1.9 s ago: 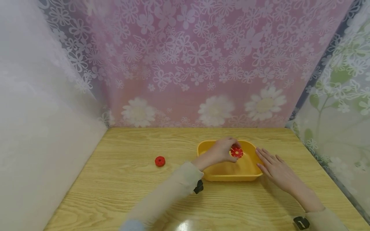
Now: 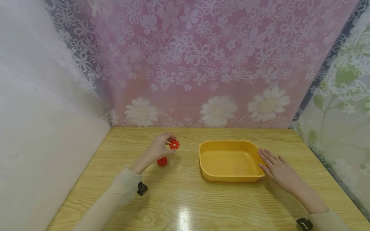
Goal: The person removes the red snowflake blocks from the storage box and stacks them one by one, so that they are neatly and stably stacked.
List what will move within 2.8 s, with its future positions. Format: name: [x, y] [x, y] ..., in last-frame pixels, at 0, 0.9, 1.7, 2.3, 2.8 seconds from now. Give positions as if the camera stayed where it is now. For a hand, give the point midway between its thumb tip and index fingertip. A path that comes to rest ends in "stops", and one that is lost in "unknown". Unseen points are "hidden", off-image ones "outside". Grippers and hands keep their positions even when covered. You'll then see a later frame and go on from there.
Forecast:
red snowflake block: [175, 144] [162, 152] [161, 159] stops
left hand: [181, 145] [168, 153] [167, 159] stops

